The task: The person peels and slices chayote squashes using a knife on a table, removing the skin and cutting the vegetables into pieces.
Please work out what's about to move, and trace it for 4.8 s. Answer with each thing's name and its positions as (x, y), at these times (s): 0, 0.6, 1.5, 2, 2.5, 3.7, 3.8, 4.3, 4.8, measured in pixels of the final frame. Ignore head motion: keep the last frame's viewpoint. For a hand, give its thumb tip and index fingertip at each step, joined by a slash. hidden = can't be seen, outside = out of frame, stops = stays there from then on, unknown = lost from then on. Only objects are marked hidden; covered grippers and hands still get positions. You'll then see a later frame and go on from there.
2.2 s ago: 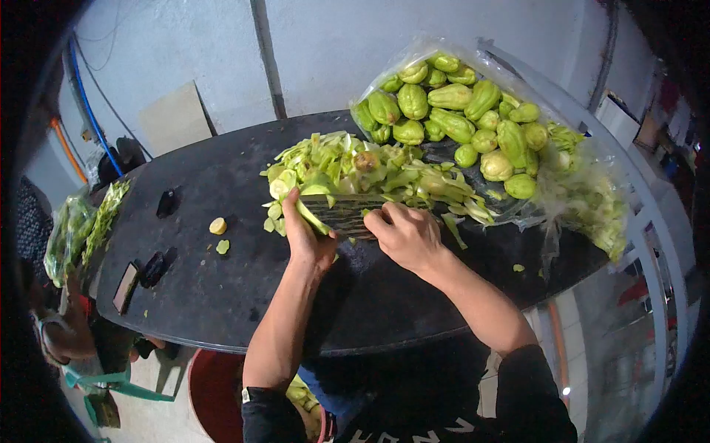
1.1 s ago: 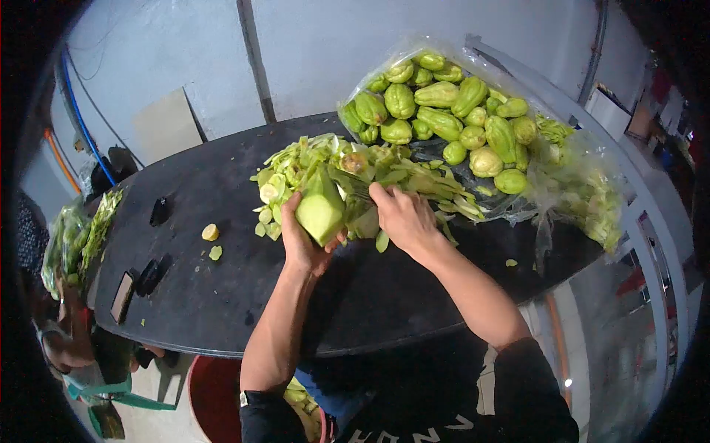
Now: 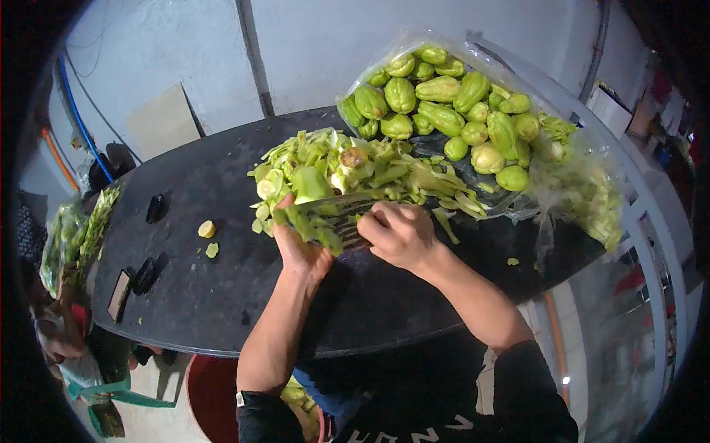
peeled chayote: (312, 195) (318, 207) (306, 203) (312, 207) (298, 200) (306, 214) (306, 220) (305, 208) (304, 206)
wide ridged cleaver knife: (339, 221) (362, 184) (344, 217) (344, 213) (327, 234) (351, 203) (344, 208) (338, 219) (319, 241)
left hand: (283, 197)/(312, 181) (291, 190)/(319, 177) (276, 193)/(304, 183) (281, 198)/(307, 185) (266, 192)/(308, 183) (280, 193)/(309, 185) (282, 192)/(310, 184) (279, 192)/(310, 184) (275, 196)/(306, 189)
right hand: (366, 221)/(367, 221) (387, 189)/(385, 185) (365, 221)/(367, 221) (364, 218)/(366, 217) (356, 233)/(359, 235) (374, 212)/(369, 205) (371, 214)/(366, 207) (362, 226)/(364, 226) (345, 243)/(348, 244)

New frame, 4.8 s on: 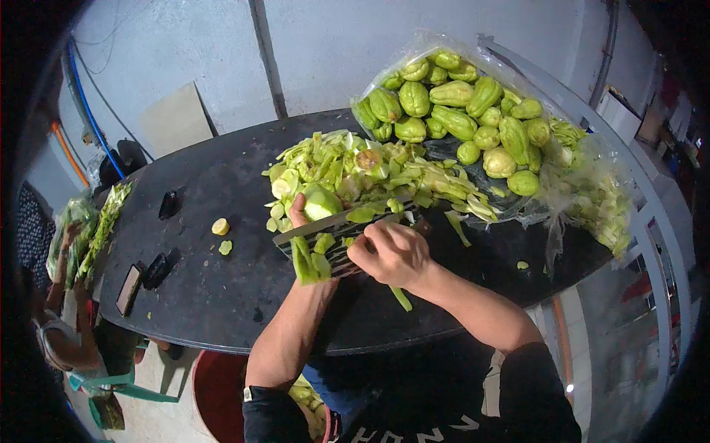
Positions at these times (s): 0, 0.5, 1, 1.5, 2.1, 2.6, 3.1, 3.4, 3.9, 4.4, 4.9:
peeled chayote: (321, 206) (321, 206) (322, 205) (327, 208) (334, 207) (349, 227) (345, 223) (348, 218) (348, 214) (375, 215) (367, 217)
wide ridged cleaver knife: (336, 240) (338, 239) (345, 231) (355, 215) (372, 187) (376, 205) (359, 230) (360, 232) (415, 188) (393, 254) (384, 263)
left hand: (293, 195)/(323, 190) (293, 197)/(327, 196) (297, 197)/(333, 191) (304, 197)/(336, 187) (309, 197)/(344, 180) (327, 211)/(355, 205) (314, 234)/(347, 228) (333, 228)/(352, 222) (326, 201)/(351, 193) (349, 206)/(386, 200) (337, 208)/(380, 198)
right hand: (361, 243)/(364, 244) (363, 244)/(366, 244) (369, 234)/(369, 233) (379, 223)/(379, 222) (400, 199)/(398, 191) (399, 226)/(400, 213) (381, 241)/(381, 231) (380, 242)/(379, 233) (436, 194)/(440, 188) (420, 249)/(423, 250) (409, 257)/(411, 261)

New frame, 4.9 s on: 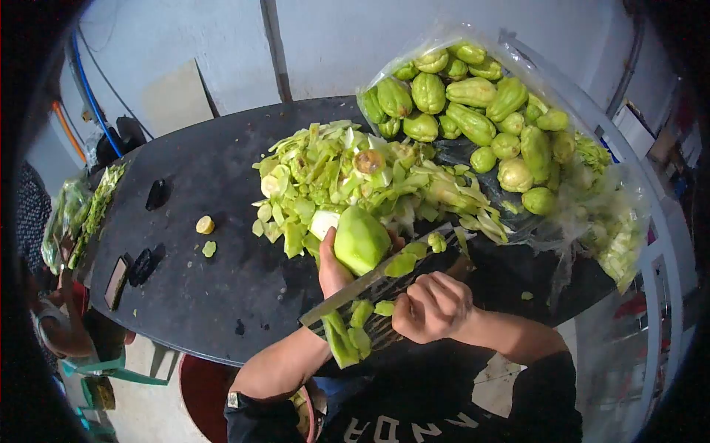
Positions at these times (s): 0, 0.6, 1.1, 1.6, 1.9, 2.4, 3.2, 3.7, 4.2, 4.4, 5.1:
peeled chayote: (361, 239) (361, 242) (355, 235) (369, 240) (374, 244) (373, 244) (361, 243) (372, 250) (381, 262) (367, 251) (379, 250)
wide ridged cleaver knife: (375, 299) (379, 299) (397, 274) (404, 276) (412, 261) (421, 231) (406, 275) (403, 299) (432, 225) (427, 241) (420, 266)
left hand: (327, 226)/(378, 219) (325, 231)/(372, 222) (320, 230)/(365, 221) (338, 235)/(371, 218) (346, 240)/(369, 215) (339, 224)/(378, 213) (330, 233)/(369, 219) (354, 246)/(376, 212) (360, 250)/(386, 217) (339, 226)/(367, 220) (352, 236)/(383, 230)
right hand: (405, 294)/(407, 300) (411, 295)/(413, 301) (430, 273)/(433, 277) (435, 278)/(443, 279) (437, 271)/(443, 271) (450, 246)/(452, 235) (436, 276)/(440, 277) (433, 289)/(439, 293) (453, 253)/(459, 240) (447, 267)/(453, 254) (447, 270)/(451, 270)

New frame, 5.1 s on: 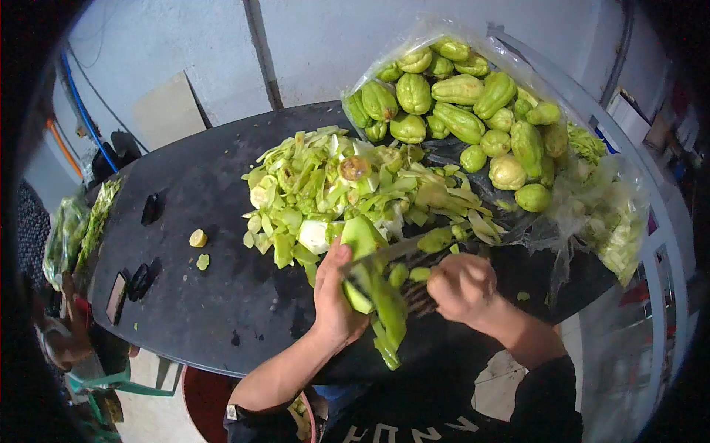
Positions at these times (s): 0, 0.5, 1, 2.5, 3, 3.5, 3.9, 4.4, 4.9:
peeled chayote: (364, 259) (368, 257) (375, 270) (354, 263) (366, 271) (353, 261) (359, 256) (359, 262) (363, 267)
wide ridged cleaver knife: (406, 274) (398, 287) (417, 234) (409, 279) (415, 280) (417, 249) (388, 301) (405, 280) (409, 266)
left hand: (334, 247)/(368, 239) (345, 251)/(363, 233) (349, 248)/(381, 234) (328, 250)/(355, 232) (345, 261)/(362, 225) (314, 245)/(368, 244) (320, 245)/(369, 239) (335, 260)/(361, 242) (338, 261)/(359, 237)
right hand: (434, 277)/(438, 276) (428, 282)/(434, 287) (441, 252)/(444, 245) (437, 277)/(441, 278) (439, 281)/(445, 282) (436, 273)/(444, 265) (423, 293)/(424, 300) (432, 285)/(441, 284) (436, 279)/(443, 278)

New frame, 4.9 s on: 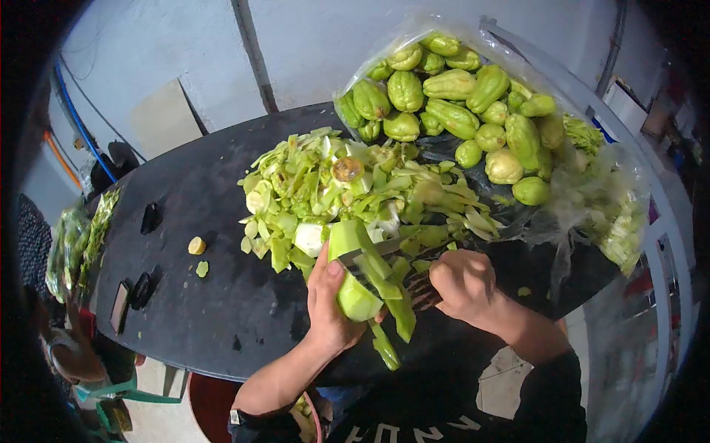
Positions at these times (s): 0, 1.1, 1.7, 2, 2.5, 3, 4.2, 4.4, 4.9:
peeled chayote: (356, 269) (340, 259) (345, 270) (348, 263) (350, 271) (345, 260) (343, 264) (349, 274) (364, 264)
wide ridged cleaver knife: (404, 266) (379, 300) (394, 270) (388, 305) (407, 225) (387, 291) (389, 290) (409, 231) (412, 222)
left hand: (330, 264)/(352, 239) (312, 246)/(359, 239) (317, 265)/(356, 236) (321, 263)/(359, 235) (316, 258)/(356, 230) (304, 246)/(353, 231) (310, 254)/(350, 230) (317, 258)/(361, 227) (380, 271)/(365, 232)
right hand: (432, 278)/(439, 277) (414, 296)/(416, 299) (419, 283)/(424, 281) (418, 303)/(425, 303) (435, 252)/(437, 244) (413, 291)/(419, 289) (413, 290)/(420, 290) (433, 255)/(438, 241) (432, 252)/(434, 227)

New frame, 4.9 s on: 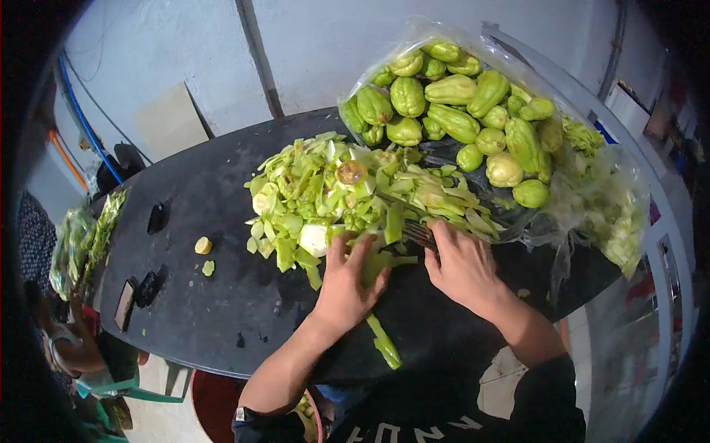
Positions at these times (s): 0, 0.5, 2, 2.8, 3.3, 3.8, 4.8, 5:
peeled chayote: (366, 264) (382, 251) (362, 162) (400, 177) (424, 185) (434, 192) (438, 195) (444, 194)
wide ridged cleaver knife: (413, 223) (440, 204) (442, 162) (443, 189) (468, 172) (484, 167) (472, 166) (478, 163)
left hand: (382, 271)/(367, 233) (398, 281)/(423, 242) (342, 127)/(358, 129) (376, 143)/(384, 138) (397, 143)/(405, 143) (456, 203)/(445, 171) (455, 197)/(445, 165) (463, 193)/(454, 164)
right hand: (432, 252)/(434, 228) (450, 250)/(442, 223) (448, 192)/(457, 187) (447, 216)/(460, 207) (464, 206)/(469, 194) (444, 226)/(457, 195) (436, 226)/(447, 203) (437, 223)/(450, 196)

